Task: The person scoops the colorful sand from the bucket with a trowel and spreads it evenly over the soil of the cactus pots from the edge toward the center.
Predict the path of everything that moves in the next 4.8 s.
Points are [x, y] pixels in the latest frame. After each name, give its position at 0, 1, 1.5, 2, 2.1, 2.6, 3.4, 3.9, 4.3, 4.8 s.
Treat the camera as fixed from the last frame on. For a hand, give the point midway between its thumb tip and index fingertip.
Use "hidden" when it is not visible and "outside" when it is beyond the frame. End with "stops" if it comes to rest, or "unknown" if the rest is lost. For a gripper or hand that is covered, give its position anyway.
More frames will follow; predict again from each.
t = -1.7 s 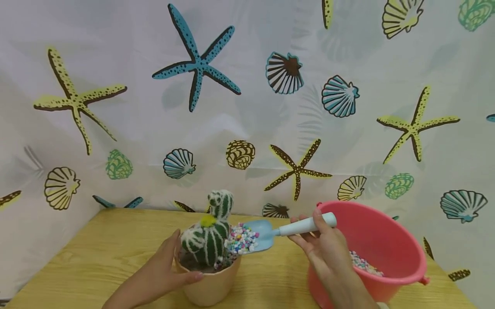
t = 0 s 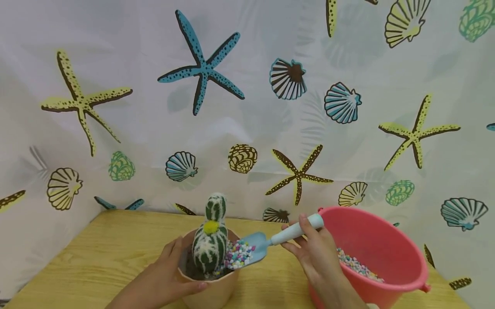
light blue trowel: [270, 241] [275, 231] [258, 238] [261, 235] [262, 234] [263, 233] [267, 234] [289, 226] [318, 220] [360, 216]
left hand: [193, 245] [194, 245] [194, 244] [194, 244] [193, 244] [194, 244] [192, 245] [182, 251] [183, 261] [193, 271]
right hand: [283, 207] [278, 195] [264, 199] [263, 199] [264, 199] [266, 199] [273, 199] [294, 194] [324, 188] [369, 185]

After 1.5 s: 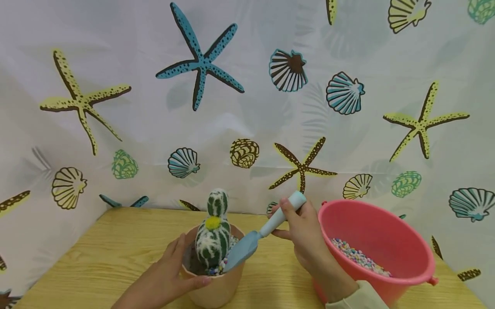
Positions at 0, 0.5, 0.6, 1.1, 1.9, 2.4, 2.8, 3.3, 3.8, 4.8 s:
light blue trowel: [261, 233] [263, 231] [265, 230] [265, 228] [270, 229] [292, 221] [321, 215] [364, 210] [383, 215] [383, 229]
left hand: [197, 240] [197, 240] [197, 240] [197, 240] [196, 241] [185, 247] [187, 257] [197, 266] [222, 265] [302, 219]
right hand: [266, 195] [265, 195] [266, 195] [268, 195] [275, 194] [296, 189] [327, 182] [373, 179] [391, 181] [363, 189]

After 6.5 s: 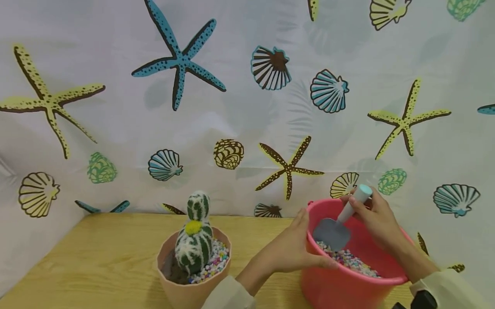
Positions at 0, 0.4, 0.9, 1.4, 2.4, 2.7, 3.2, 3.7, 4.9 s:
light blue trowel: [340, 221] [337, 227] [347, 233] [354, 226] [353, 238] [352, 239] [354, 228] [351, 235] [357, 225]
right hand: [325, 189] [326, 194] [334, 194] [347, 189] [342, 199] [341, 200] [346, 193] [338, 196] [355, 194]

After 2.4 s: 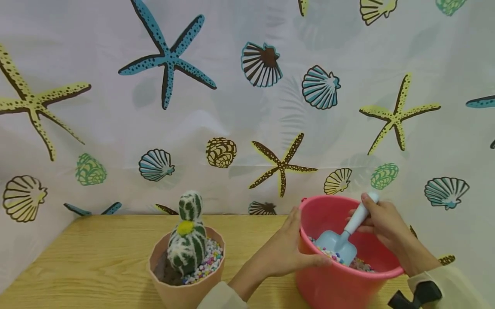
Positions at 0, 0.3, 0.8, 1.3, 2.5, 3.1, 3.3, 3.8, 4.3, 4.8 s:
light blue trowel: [346, 234] [346, 235] [347, 224] [344, 231] [350, 221] [349, 219] [349, 219] [349, 220] [347, 216] [355, 213]
left hand: [296, 220] [297, 220] [296, 221] [296, 220] [295, 220] [296, 219] [296, 219] [295, 220] [288, 223] [284, 232]
right hand: [335, 195] [334, 196] [339, 189] [330, 193] [348, 190] [351, 189] [350, 190] [349, 190] [355, 189] [364, 190]

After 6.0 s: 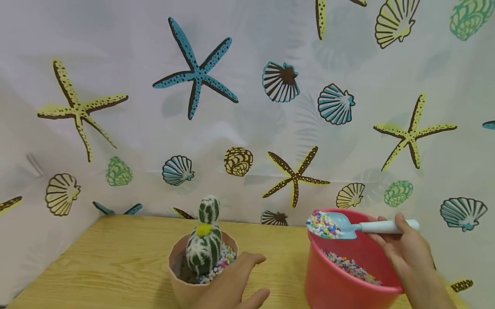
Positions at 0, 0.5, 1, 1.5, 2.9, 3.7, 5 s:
light blue trowel: [357, 227] [345, 228] [334, 227] [318, 224] [277, 233] [266, 243] [256, 254]
cactus in peach pot: [203, 258] [203, 258] [203, 258] [203, 258] [203, 260] [200, 262] [194, 264]
left hand: [255, 258] [222, 267] [197, 272] [183, 258] [178, 246] [176, 249] [180, 254]
right hand: [372, 205] [360, 206] [348, 203] [333, 201] [294, 206] [285, 211] [275, 219]

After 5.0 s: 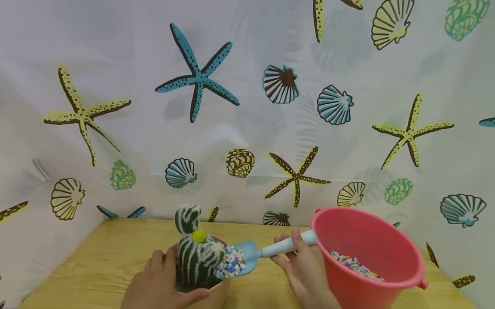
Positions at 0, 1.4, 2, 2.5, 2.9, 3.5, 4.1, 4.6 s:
light blue trowel: [260, 253] [259, 241] [261, 236] [262, 233] [264, 229] [262, 220] [256, 228] [261, 226]
right hand: [278, 219] [272, 211] [270, 206] [269, 201] [270, 197] [265, 191] [255, 195] [259, 194]

